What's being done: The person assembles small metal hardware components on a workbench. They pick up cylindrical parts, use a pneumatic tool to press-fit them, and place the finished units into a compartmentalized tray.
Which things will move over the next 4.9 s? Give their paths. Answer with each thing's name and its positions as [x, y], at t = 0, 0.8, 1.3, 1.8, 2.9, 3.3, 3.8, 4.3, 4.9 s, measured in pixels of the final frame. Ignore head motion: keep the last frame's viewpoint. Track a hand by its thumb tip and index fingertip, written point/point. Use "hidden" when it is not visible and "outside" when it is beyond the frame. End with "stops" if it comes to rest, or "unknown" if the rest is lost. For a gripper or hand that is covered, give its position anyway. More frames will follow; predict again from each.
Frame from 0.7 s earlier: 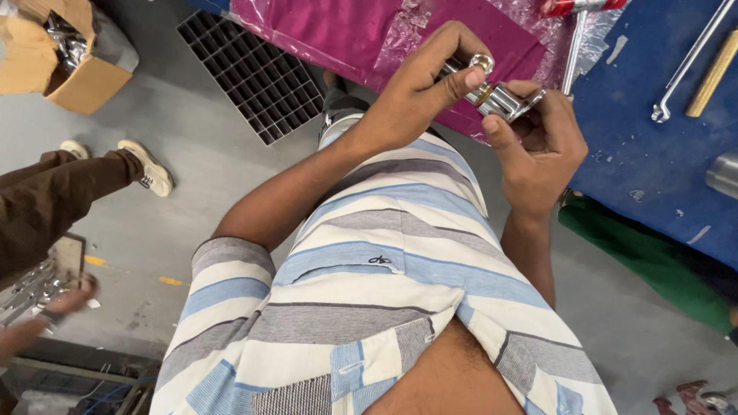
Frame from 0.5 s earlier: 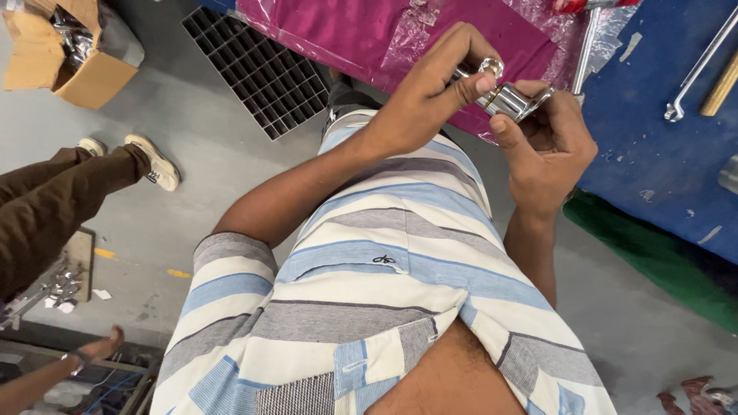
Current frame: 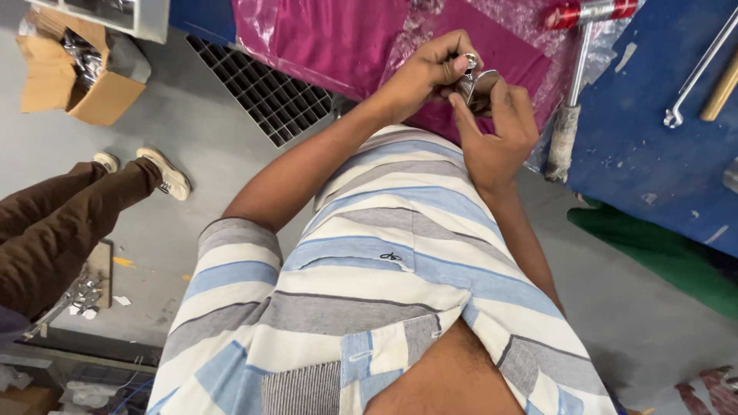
chrome valve fitting with handle: [473, 81] [416, 6] [417, 78] [477, 110] [498, 123] [496, 125] [498, 133] [482, 125] [402, 48]
silver pneumatic screwdriver: hidden outside [591, 4] [653, 217] [653, 205] [652, 209] [638, 216] [558, 201] outside
left hand: [472, 57]/[473, 67] [440, 9]/[446, 3] [420, 38]/[441, 57] [488, 75]/[489, 100] [509, 87]/[508, 113] [508, 89]/[507, 117] [508, 95]/[508, 124] [494, 89]/[496, 112] [399, 55]/[408, 48]
right hand: [454, 99]/[481, 80] outside [662, 18]/outside [640, 195]/[622, 183] [591, 137]/[587, 142] [591, 135]/[587, 142] [574, 129]/[568, 136] [533, 135]/[551, 133] outside

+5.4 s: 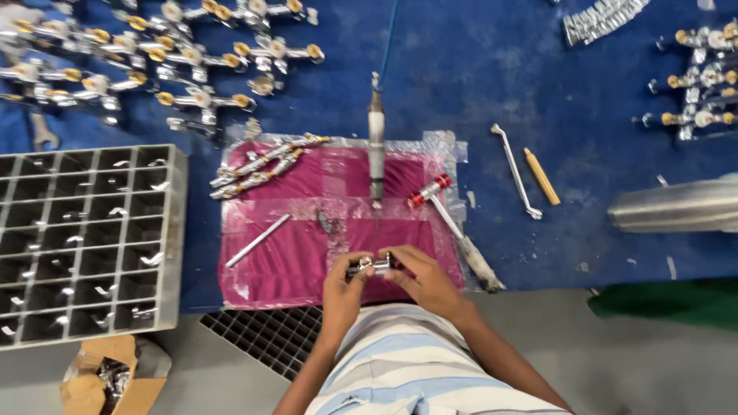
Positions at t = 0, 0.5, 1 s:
chrome valve fitting with handle: [372, 264] [457, 236] [549, 21]
left hand: [374, 270]/[372, 257] [457, 239]/[457, 220] [404, 207]/[400, 193]
right hand: [390, 272]/[385, 248] [467, 242]/[469, 231] [544, 8]/[547, 15]

